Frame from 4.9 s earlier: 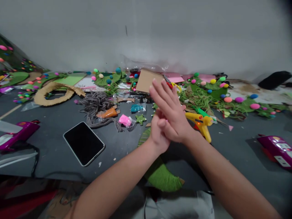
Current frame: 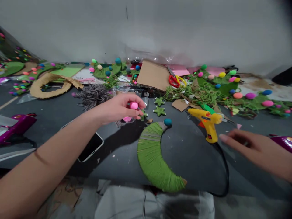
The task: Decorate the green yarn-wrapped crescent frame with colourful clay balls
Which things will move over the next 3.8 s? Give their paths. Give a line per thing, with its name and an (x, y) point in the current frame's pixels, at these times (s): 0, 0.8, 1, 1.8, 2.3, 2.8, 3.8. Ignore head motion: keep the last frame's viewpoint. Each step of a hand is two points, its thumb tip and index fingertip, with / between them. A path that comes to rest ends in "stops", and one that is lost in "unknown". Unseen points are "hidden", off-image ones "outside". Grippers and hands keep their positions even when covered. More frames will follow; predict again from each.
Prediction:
pink clay ball: (134, 106) (134, 113) (132, 110) (136, 114) stops
yellow hot glue gun: (207, 119) (176, 118) (173, 121) (175, 123) stops
left hand: (143, 114)/(145, 108) (138, 118)/(141, 113) (135, 116)/(139, 113) (134, 116)/(140, 115) stops

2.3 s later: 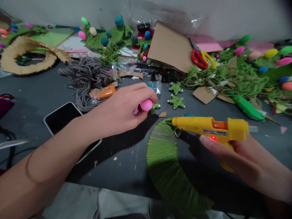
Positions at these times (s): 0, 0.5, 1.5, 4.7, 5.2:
pink clay ball: (146, 105) (146, 105) (146, 106) (147, 109) (152, 115)
left hand: (143, 109)/(152, 107) (143, 108)/(152, 107) (143, 109)/(152, 107) (145, 112)/(154, 110) (156, 124)/(159, 118)

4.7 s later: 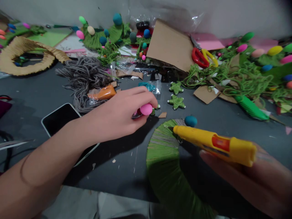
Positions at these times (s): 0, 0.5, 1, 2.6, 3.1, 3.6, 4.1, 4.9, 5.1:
pink clay ball: (146, 109) (152, 117) (172, 128) (172, 136) (172, 136) (172, 136) (172, 136) hidden hidden
packet of orange clay: (105, 93) (105, 93) (105, 93) (105, 93) (107, 92) (120, 62) (197, 128) (199, 131) (200, 127)
left hand: (144, 113)/(153, 111) (156, 126)/(158, 120) (172, 131)/(174, 129) (119, 107)/(125, 92) (110, 100)/(110, 89) (128, 67)/(126, 35) (196, 143)/(199, 112) (188, 136)/(190, 130) (190, 133)/(195, 123)

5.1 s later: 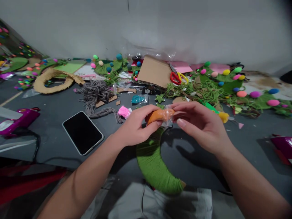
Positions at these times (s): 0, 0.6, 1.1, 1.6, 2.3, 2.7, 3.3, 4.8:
packet of orange clay: (160, 117) (160, 117) (158, 119) (158, 124) (161, 124) (162, 125) (157, 122) (113, 96)
small piece of orange clay: hidden hidden hidden hidden hidden hidden (180, 120) (175, 124)
left hand: (159, 123)/(163, 117) (159, 125)/(163, 115) (169, 129)/(166, 113) (169, 136)/(163, 117) (155, 131)/(161, 111) (158, 134)/(165, 113) (159, 127)/(164, 114) (117, 102)/(114, 95)
right hand: (176, 122)/(174, 111) (171, 121)/(171, 111) (169, 125)/(169, 114) (166, 129)/(162, 118) (160, 130)/(159, 124) (159, 129)/(159, 124) (171, 120)/(171, 121) (173, 115)/(171, 118)

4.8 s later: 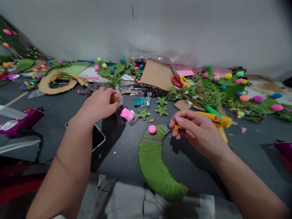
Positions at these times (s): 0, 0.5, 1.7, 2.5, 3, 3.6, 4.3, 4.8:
packet of orange clay: (115, 98) (111, 102) stops
small piece of orange clay: (178, 128) (184, 120) (173, 117) (171, 117) (176, 114) (178, 113) (173, 113) (192, 106)
left hand: (120, 104)/(117, 97) (179, 117)/(178, 107) (177, 124)/(177, 115) (179, 123)/(172, 116) (180, 123)/(179, 110) (179, 124)/(176, 113) (161, 102)/(171, 104) (150, 91)/(174, 104)
right hand: (175, 118)/(173, 122) (198, 103)/(178, 113) (178, 117)/(174, 111) (169, 123)/(168, 113) (178, 117)/(177, 105) (184, 111)/(184, 102) (174, 120)/(169, 103) (191, 106)/(187, 102)

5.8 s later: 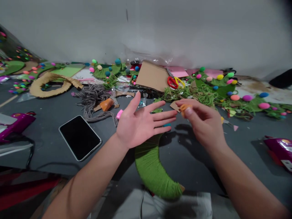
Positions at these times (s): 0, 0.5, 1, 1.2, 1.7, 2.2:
small piece of orange clay: (184, 109) (186, 108) (202, 110) (193, 103) (162, 108) (159, 107)
left hand: (140, 91)/(169, 103) (140, 91)/(167, 102) (142, 93)/(170, 105) (146, 95)/(167, 105) (166, 110)/(163, 103) (159, 104)/(159, 100)
right hand: (179, 110)/(175, 108) (210, 93)/(176, 104) (240, 95)/(187, 103) (244, 96)/(179, 98) (206, 126)/(163, 103) (230, 98)/(170, 99)

